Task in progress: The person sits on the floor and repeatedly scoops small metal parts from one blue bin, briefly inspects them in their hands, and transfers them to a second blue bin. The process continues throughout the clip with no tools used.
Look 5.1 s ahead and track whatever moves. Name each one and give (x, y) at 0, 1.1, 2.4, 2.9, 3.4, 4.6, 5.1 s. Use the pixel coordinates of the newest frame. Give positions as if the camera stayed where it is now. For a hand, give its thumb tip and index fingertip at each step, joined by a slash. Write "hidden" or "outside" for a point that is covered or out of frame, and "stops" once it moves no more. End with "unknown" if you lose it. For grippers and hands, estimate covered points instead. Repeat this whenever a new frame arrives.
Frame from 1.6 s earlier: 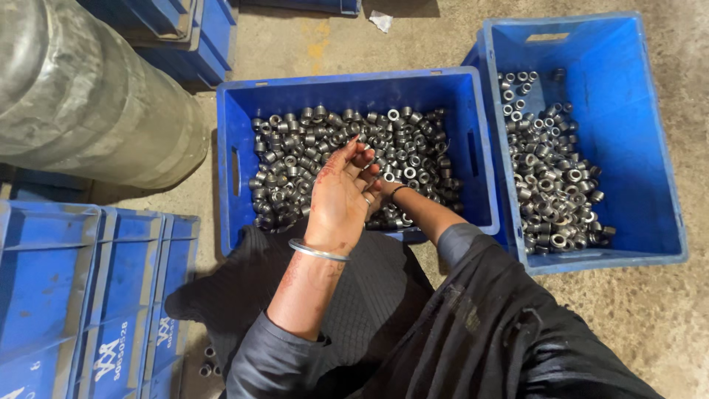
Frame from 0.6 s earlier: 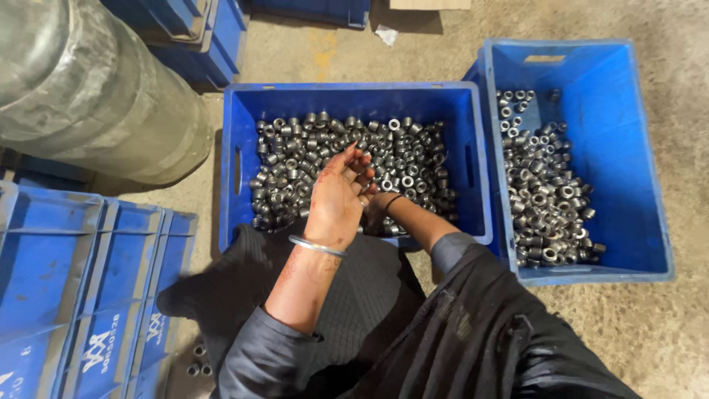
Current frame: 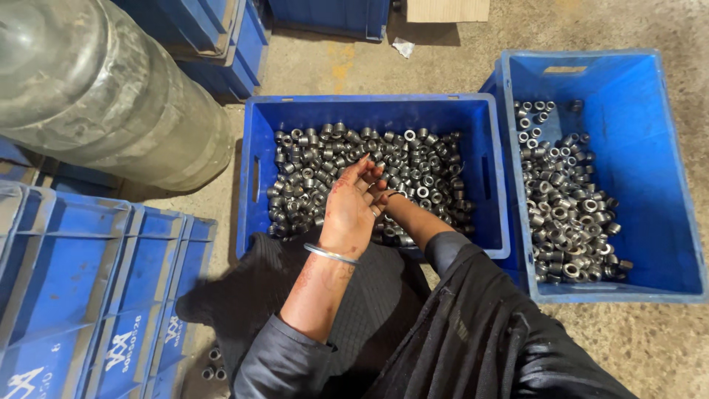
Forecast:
handful of steel bushings: hidden hidden (399, 186) (388, 179) (423, 172) (446, 155) (462, 163)
handful of steel bushings: hidden hidden hidden (377, 184) (380, 187) (397, 216) (399, 214)
left hand: (360, 163)/(368, 167) (369, 165)/(378, 169) (382, 170)/(372, 168) (352, 161)/(371, 154) (350, 166)/(366, 162) (372, 186)/(389, 184) (379, 184)/(395, 180)
right hand: (352, 214)/(352, 201) (376, 235)/(376, 226) (392, 162)/(381, 173) (409, 151)/(389, 158) (466, 151)/(424, 156) (492, 144)/(472, 156) (497, 157)/(499, 148)

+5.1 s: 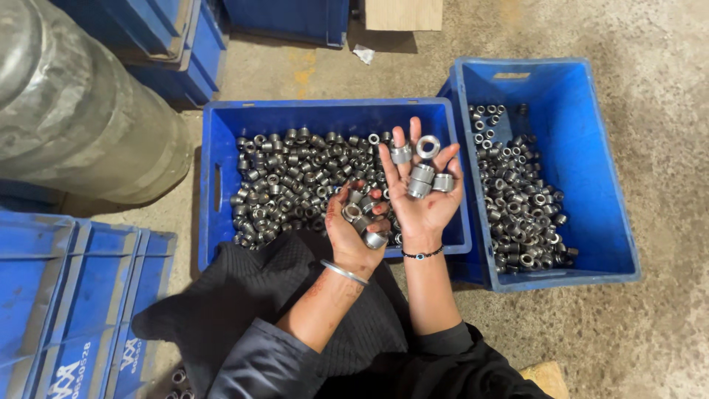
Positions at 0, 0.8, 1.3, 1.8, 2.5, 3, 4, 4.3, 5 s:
handful of steel bushings: (422, 166) (515, 231) hidden hidden hidden hidden hidden hidden hidden
handful of steel bushings: (364, 218) (484, 222) hidden hidden hidden hidden hidden hidden hidden
handful of steel bushings: hidden hidden hidden hidden hidden hidden (342, 178) (338, 189) (353, 212)
left hand: (344, 189)/(359, 185) (476, 185)/(476, 185) (415, 165)/(422, 172) (318, 172)/(329, 168) (328, 174)/(335, 170) (330, 174)/(337, 169) (316, 177)/(328, 166) (300, 175)/(321, 161) (323, 186)/(339, 175)
right hand: (455, 160)/(456, 151) (540, 219)/(529, 207) (506, 189)/(503, 182) (375, 241)/(360, 202) (383, 244)/(364, 213) (384, 235)/(367, 208) (348, 183)/(348, 177) (346, 155)/(342, 166) (324, 199)/(330, 192)

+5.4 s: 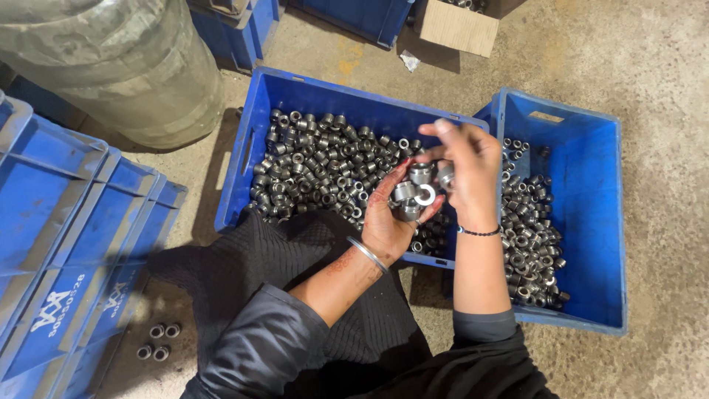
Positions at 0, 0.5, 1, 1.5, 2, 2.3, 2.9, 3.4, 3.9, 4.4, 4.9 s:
handful of steel bushings: (413, 192) (413, 199) (420, 201) (378, 170) (376, 163) (377, 167) (375, 168) (373, 171) (384, 172) (397, 181) (396, 190)
handful of steel bushings: (446, 175) (448, 178) (471, 180) (446, 183) (431, 181) (426, 182) (416, 184) (409, 185) (419, 189) (432, 193) (446, 198)
left hand: (399, 167)/(412, 162) (401, 167)/(419, 162) (402, 164)/(432, 169) (352, 129)/(376, 147) (343, 129)/(375, 143) (345, 130)/(376, 146) (347, 132)/(376, 148) (347, 136)/(371, 150) (356, 137)/(381, 150) (380, 146)/(396, 157) (388, 159)/(399, 161)
right hand: (445, 129)/(447, 149) (426, 176)/(429, 162) (486, 151)/(468, 158) (468, 178)/(463, 174) (430, 158)/(424, 147) (391, 200)/(398, 194) (377, 206)/(380, 196) (409, 167)/(393, 171) (383, 180)/(371, 173) (403, 168)/(388, 162) (463, 189)/(459, 177)

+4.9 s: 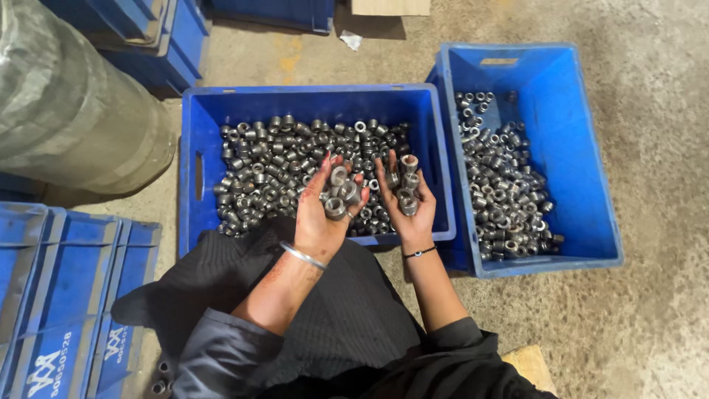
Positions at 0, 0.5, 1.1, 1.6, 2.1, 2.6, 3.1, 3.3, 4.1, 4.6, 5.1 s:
handful of steel bushings: (340, 193) (419, 204) hidden hidden hidden hidden hidden hidden hidden hidden hidden
handful of steel bushings: (404, 184) (497, 203) hidden hidden hidden hidden hidden hidden hidden hidden hidden
left hand: (323, 164)/(337, 163) (423, 175)/(428, 176) (408, 139)/(415, 137) (328, 166)/(339, 165) (332, 162)/(338, 162) (334, 164)/(341, 165) (343, 168)/(347, 170) (346, 170)/(349, 172) (347, 168)/(353, 169) (355, 170)/(360, 171) (356, 183)/(346, 183)
right hand: (419, 170)/(411, 160) (508, 199)/(489, 188) (485, 177)/(489, 171) (401, 218)/(384, 187) (397, 216)/(388, 195) (390, 220)/(386, 209) (382, 226)/(384, 226) (378, 227)/(380, 227) (382, 225)/(379, 224) (382, 228)/(379, 221) (353, 215)/(350, 221)

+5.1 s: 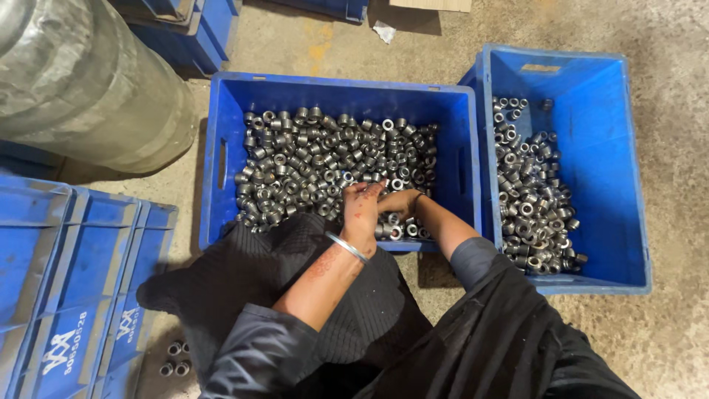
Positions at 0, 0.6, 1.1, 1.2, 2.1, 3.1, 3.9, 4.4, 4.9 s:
handful of steel bushings: hidden (382, 193) (346, 166) (347, 169) (361, 185) (364, 190) (362, 186) (379, 197) (489, 194)
handful of steel bushings: hidden hidden (371, 170) (376, 166) (436, 173) (442, 178) (437, 179) (496, 193) (533, 225)
left hand: (380, 183)/(368, 182) (355, 172)/(375, 179) (316, 153)/(342, 142) (320, 154)/(343, 149) (323, 155)/(368, 136) (332, 150)/(374, 139) (329, 153)/(368, 147) (360, 162)/(393, 175) (495, 167)/(499, 173)
right hand: (369, 213)/(365, 218) (368, 174)/(359, 174) (345, 183)/(348, 158) (346, 167)/(352, 156) (475, 150)/(459, 152) (474, 162)/(471, 148) (468, 161)/(460, 154) (524, 181)/(516, 185) (560, 220)/(541, 210)

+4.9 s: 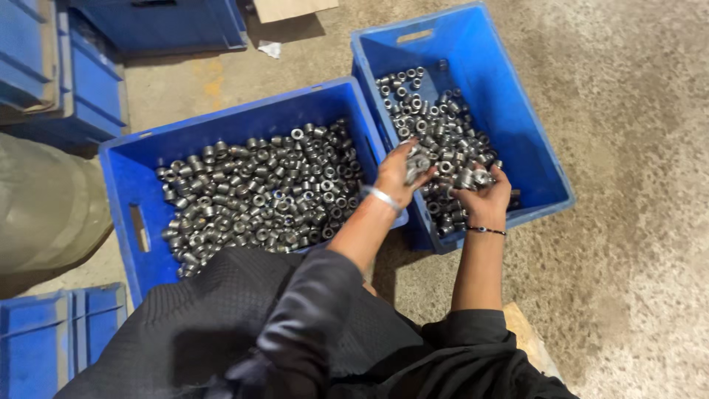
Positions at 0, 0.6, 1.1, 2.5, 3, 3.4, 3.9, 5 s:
handful of steel bushings: hidden hidden hidden hidden hidden hidden (295, 198) (277, 198)
left hand: (410, 139)/(418, 142) (284, 175)/(303, 167) (259, 177)/(273, 174) (261, 178)/(271, 172) (259, 178)/(267, 173) (254, 176)/(262, 171) (265, 178)/(270, 178) (242, 178)/(273, 170)
right hand: (495, 165)/(477, 161) (338, 190)/(337, 173) (341, 236)/(316, 217) (315, 245)/(313, 237) (318, 241)/(311, 230) (316, 239)/(317, 236) (297, 195)/(297, 188) (267, 207)/(257, 205)

